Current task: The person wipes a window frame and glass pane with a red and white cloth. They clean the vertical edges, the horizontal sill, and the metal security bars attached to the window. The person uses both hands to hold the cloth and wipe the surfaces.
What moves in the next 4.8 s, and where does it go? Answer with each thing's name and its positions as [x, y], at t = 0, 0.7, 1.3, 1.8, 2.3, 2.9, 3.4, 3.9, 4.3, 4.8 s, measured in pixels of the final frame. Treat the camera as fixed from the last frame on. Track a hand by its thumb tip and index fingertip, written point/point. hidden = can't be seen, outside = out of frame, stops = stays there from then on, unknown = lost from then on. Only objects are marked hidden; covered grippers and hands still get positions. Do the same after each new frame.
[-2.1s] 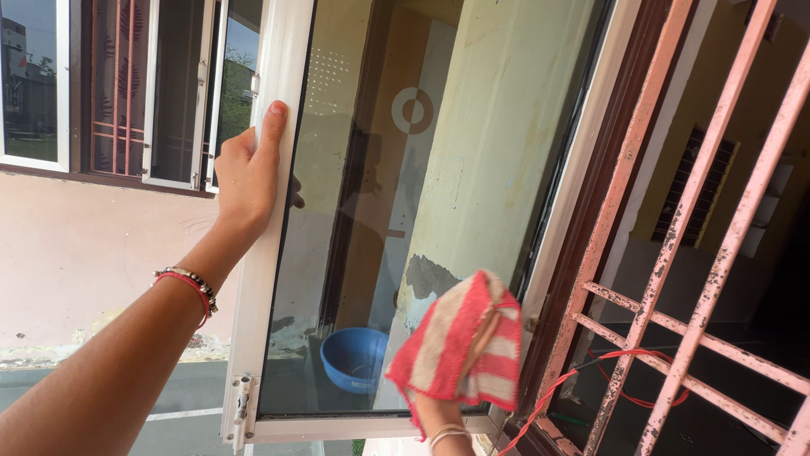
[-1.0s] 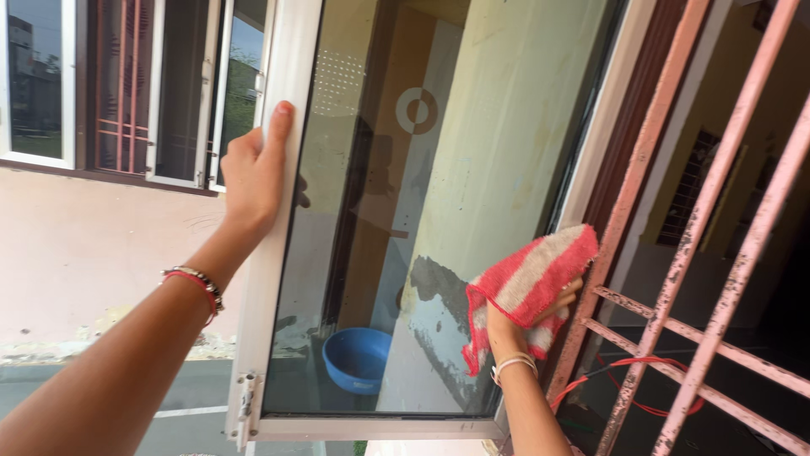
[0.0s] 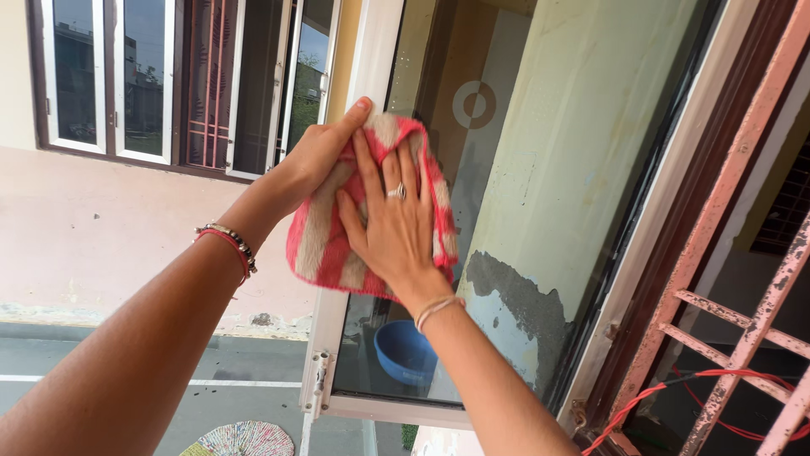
red and white striped cloth: [371, 209] [341, 277] [335, 261] [328, 359] [322, 364] [328, 405] [444, 431] [420, 443] [529, 449] [476, 436]
white-framed glass window sash: [506, 209] [510, 208] [494, 217] [482, 259] [473, 270] [468, 275] [433, 282] [447, 299] [445, 301] [445, 285]
left hand: [362, 102]/[371, 147] [354, 109]/[358, 149] [310, 141]/[349, 181] [345, 206]/[347, 200] [339, 217]/[342, 208] [321, 223]/[336, 246] [300, 218]/[323, 240] [304, 227]/[319, 253] [304, 225]/[310, 257] [304, 223]/[304, 256]
right hand: [345, 206]/[368, 146] [311, 265]/[328, 204] [301, 250]/[306, 189] [278, 372]/[269, 357] [292, 360]/[267, 324] [319, 385]/[342, 341] [417, 397]/[453, 409] [450, 448]/outside [494, 446]/[517, 443] [457, 397]/[482, 394]

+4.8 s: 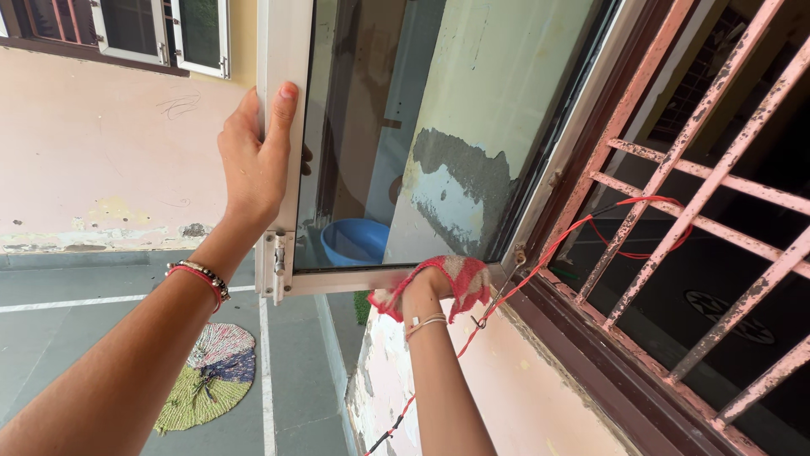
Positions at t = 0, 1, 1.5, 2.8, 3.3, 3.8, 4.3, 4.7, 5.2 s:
red and white striped cloth: [437, 284] [496, 240] [417, 278] [308, 119] outside outside outside outside outside
white-framed glass window sash: [424, 139] [405, 130] [423, 124] [447, 129] [463, 80] outside outside outside outside
left hand: [288, 86]/[285, 126] [276, 94]/[280, 125] [280, 97]/[292, 121] [227, 63]/[266, 62] [265, 62]/[304, 126] outside outside outside outside
right hand: [420, 258]/[439, 253] [472, 223]/[486, 224] [379, 272]/[405, 250] [276, 90]/[303, 3] outside outside outside outside outside

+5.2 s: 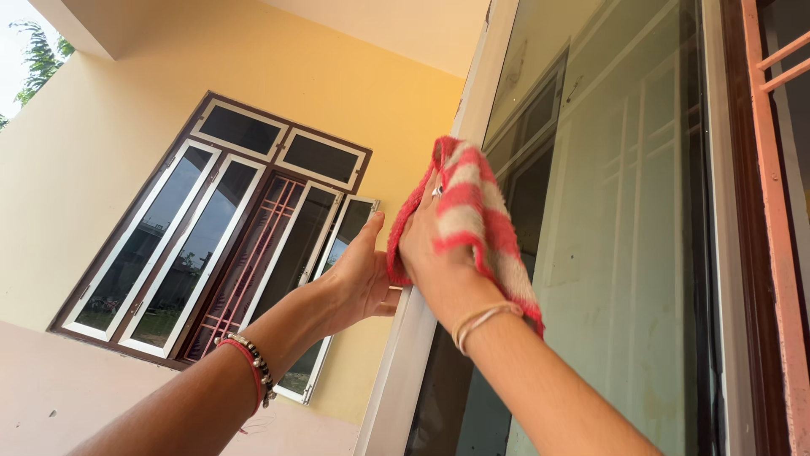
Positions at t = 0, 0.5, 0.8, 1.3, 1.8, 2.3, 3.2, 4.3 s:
red and white striped cloth: [464, 228] [450, 255] [423, 342] [481, 262] [446, 284] [462, 192] [501, 251] [491, 307]
white-framed glass window sash: [570, 253] [564, 253] [559, 254] [559, 257] [542, 275] [545, 276] [555, 265] [546, 291]
left hand: [377, 212]/[434, 262] [367, 216]/[428, 251] [388, 211]/[415, 241] [398, 217]/[414, 245] [383, 183]/[416, 211] [388, 193]/[429, 214] [418, 190]/[419, 232] [451, 207]/[425, 252]
right hand: [422, 219]/[444, 171] [399, 237]/[428, 191] [397, 318]/[439, 264] [442, 221]/[447, 191] [423, 227]/[454, 181] [447, 132]/[439, 109] [478, 198]/[476, 163] [466, 255]/[486, 204]

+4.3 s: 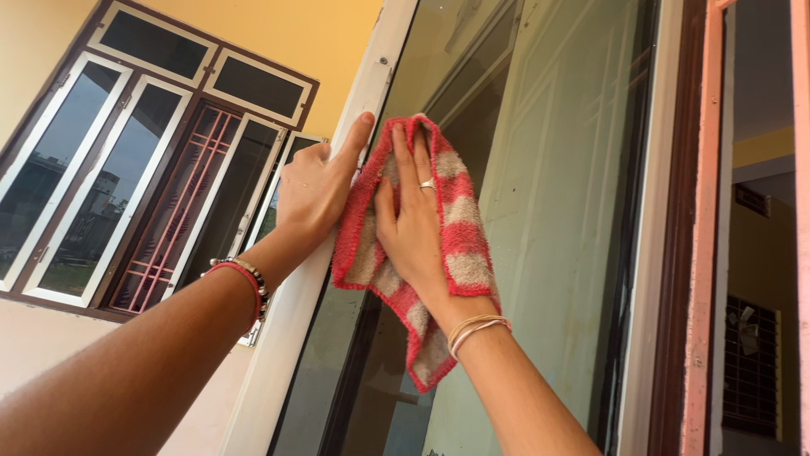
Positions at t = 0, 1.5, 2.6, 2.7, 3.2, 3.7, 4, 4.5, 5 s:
red and white striped cloth: [415, 241] [623, 214] [612, 298] [593, 365] [580, 406] [596, 400] [616, 291] [414, 350] [421, 273]
white-framed glass window sash: [475, 222] [462, 230] [463, 230] [457, 232] [454, 230] [457, 229] [464, 233] [467, 239] [476, 242]
left hand: [367, 123]/[345, 182] [360, 131]/[309, 153] [364, 142]/[316, 166] [364, 141]/[316, 168] [364, 142]/[317, 169] [365, 148]/[320, 174] [368, 149]/[324, 175] [366, 148]/[322, 174] [359, 145]/[318, 178]
right hand: [388, 183]/[410, 122] [606, 172]/[669, 131] [577, 251]/[657, 211] [557, 305]/[640, 267] [560, 364]/[631, 324] [577, 353]/[635, 310] [578, 243]/[628, 192] [392, 331]/[376, 256] [373, 253]/[373, 185]

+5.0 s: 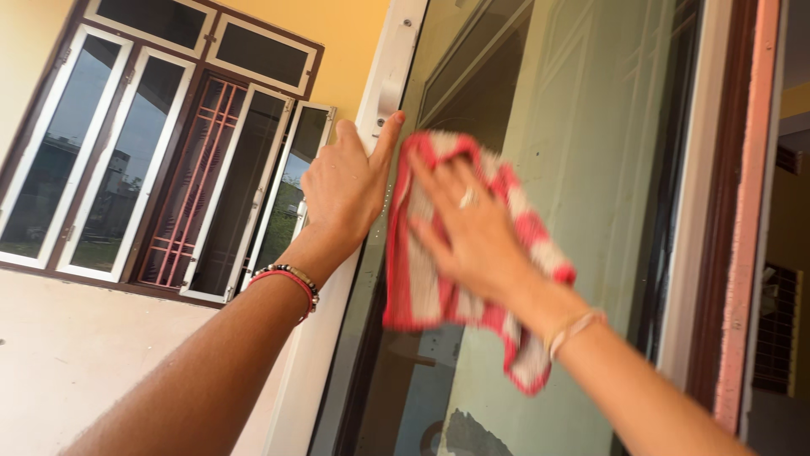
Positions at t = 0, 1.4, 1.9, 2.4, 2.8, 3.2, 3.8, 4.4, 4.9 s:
red and white striped cloth: [466, 247] [489, 119] [473, 37] outside [531, 18] [689, 55] [454, 131] [673, 132] [711, 145]
white-framed glass window sash: [519, 215] [568, 141] [568, 145] [555, 148] [543, 152] [539, 147] [511, 161] [513, 152] [505, 171]
left hand: [400, 120]/[356, 156] [418, 8]/[395, 75] [426, 35]/[426, 36] [410, 36]/[389, 80] [383, 34]/[367, 93] [375, 19]/[354, 77] [373, 18]/[351, 80] [392, 113]/[342, 114] [384, 110]/[342, 84]
right hand: [416, 228]/[416, 160] [453, 46]/outside outside outside outside outside [424, 70]/[446, 13] [625, 61]/[681, 13] [704, 60]/[773, 4]

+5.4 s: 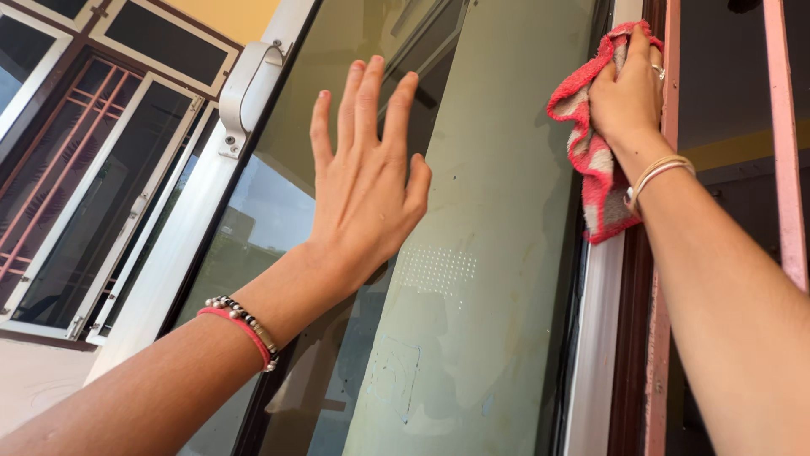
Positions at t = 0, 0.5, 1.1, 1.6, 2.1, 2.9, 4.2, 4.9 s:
red and white striped cloth: [607, 127] [522, 259] [582, 374] [588, 251] [547, 216] outside [105, 435] outside
white-framed glass window sash: [405, 222] [355, 228] [355, 266] [328, 247] [283, 269] [265, 399] [266, 332] [109, 257]
left hand: [413, 158]/[401, 77] [421, 215]/[413, 160] [473, 245]/[472, 187] [544, 254]/[544, 188] [517, 249]/[514, 186] [504, 340]/[499, 258] outside/[26, 271] [52, 181]/[51, 178]
right hand: [613, 62]/[646, 20] [529, 188]/[567, 152] [573, 298]/[611, 250] [563, 219]/[604, 147] [536, 150]/[548, 154] [526, 412]/[576, 351] outside outside

